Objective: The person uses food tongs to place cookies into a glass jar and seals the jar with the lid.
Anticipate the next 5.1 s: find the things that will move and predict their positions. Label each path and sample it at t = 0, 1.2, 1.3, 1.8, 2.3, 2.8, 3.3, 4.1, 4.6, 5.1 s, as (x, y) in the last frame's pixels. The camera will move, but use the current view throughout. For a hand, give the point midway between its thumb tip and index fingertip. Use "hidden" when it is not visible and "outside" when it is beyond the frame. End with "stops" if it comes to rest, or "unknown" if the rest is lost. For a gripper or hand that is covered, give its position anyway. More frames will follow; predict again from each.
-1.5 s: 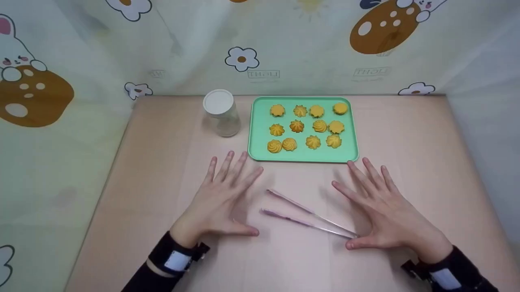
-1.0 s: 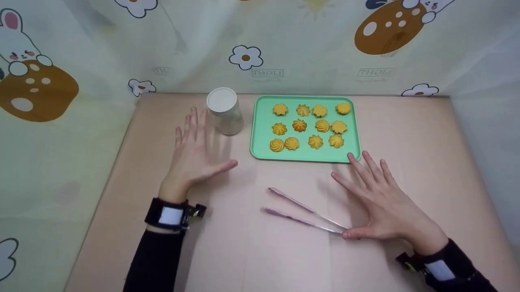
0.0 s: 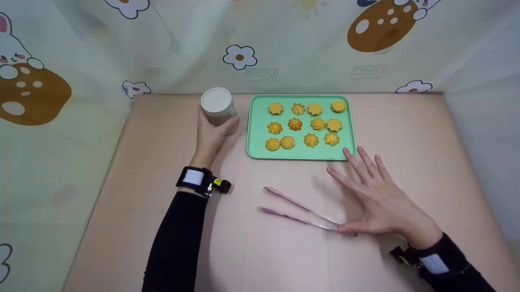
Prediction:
clear glass jar: (221, 114) (285, 162) (290, 164) (295, 168) (294, 170) (294, 175) (295, 170) (292, 168) (294, 170) (295, 175)
white jar lid: (216, 100) (292, 155) (299, 159) (310, 164) (311, 164) (311, 172) (312, 166) (311, 163) (313, 167) (313, 171)
left hand: (219, 110) (289, 160) (294, 164) (301, 166) (300, 168) (301, 177) (300, 172) (296, 167) (299, 171) (301, 175)
right hand: (331, 202) (312, 156) (307, 159) (299, 162) (297, 164) (296, 175) (295, 167) (299, 161) (298, 169) (301, 179)

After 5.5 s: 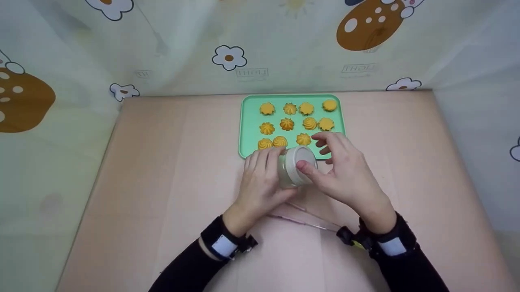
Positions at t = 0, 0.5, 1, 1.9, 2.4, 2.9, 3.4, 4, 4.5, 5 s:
white jar lid: (302, 165) (302, 164) (306, 168) (307, 165) (335, 146) (376, 132) stops
right hand: (301, 154) (295, 161) (294, 169) (295, 165) (323, 145) (366, 130) (367, 132) (352, 129) (303, 189) (286, 214)

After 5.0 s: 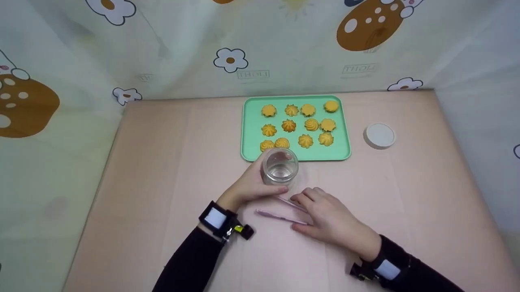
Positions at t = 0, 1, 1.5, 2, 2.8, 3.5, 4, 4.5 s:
clear glass jar: (280, 169) (280, 168) (283, 169) (294, 179) stops
pink-tipped food tongs: (306, 217) (328, 191) (341, 127) (352, 128) stops
flower-shaped yellow cookie: (327, 125) (327, 125) (327, 125) (327, 125) (327, 125) (327, 124) (325, 125) (317, 119)
left hand: (284, 172) (284, 172) (288, 174) (299, 186) stops
right hand: (289, 215) (313, 195) (338, 132) (350, 129) (350, 133) (346, 136) stops

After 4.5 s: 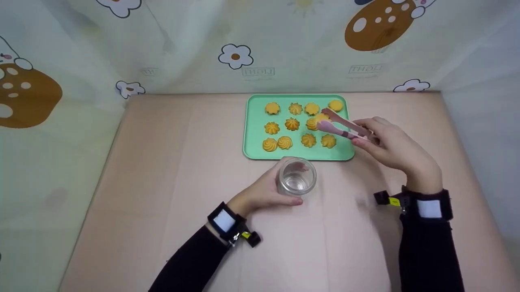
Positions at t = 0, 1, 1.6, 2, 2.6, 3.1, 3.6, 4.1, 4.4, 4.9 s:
pink-tipped food tongs: (357, 132) (343, 176) (342, 178) (344, 176) (347, 136) (358, 118) (354, 121) (352, 123) (351, 123) (358, 116)
flower-shaped yellow cookie: (322, 119) (296, 172) (297, 173) (297, 187) stops
right hand: (349, 136) (331, 183) (329, 183) (331, 182) (343, 142) (356, 118) (351, 122) (348, 124) (348, 125) (350, 121)

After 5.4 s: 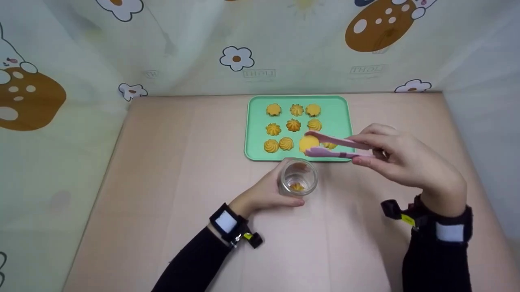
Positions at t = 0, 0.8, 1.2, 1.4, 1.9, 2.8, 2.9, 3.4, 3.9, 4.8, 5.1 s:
pink-tipped food tongs: (353, 150) (345, 173) (343, 176) (343, 175) (346, 167) (368, 146) (367, 147) (359, 148) stops
round yellow cookie: (309, 144) (301, 172) (300, 174) (291, 182) stops
right hand: (349, 157) (337, 180) (335, 182) (335, 182) (342, 174) (360, 150) (359, 150) (352, 151) (348, 150) stops

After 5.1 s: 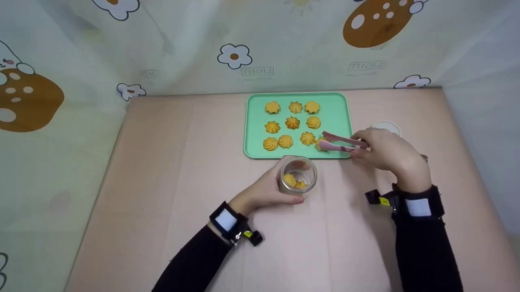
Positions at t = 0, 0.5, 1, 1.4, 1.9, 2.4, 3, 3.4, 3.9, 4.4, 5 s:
pink-tipped food tongs: (357, 147) (359, 138) (354, 143) (352, 140) (352, 138) (355, 138) (350, 139) (349, 138) (354, 138) (363, 136) (360, 139)
ridged star-shaped yellow cookie: (322, 143) (325, 137) (323, 136) (318, 134) (317, 133) (317, 133) (317, 133) (315, 132) (316, 131) (323, 132) (319, 136)
right hand: (349, 150) (350, 142) (346, 144) (341, 140) (340, 138) (344, 138) (338, 139) (336, 139) (342, 139) (350, 136) (347, 139)

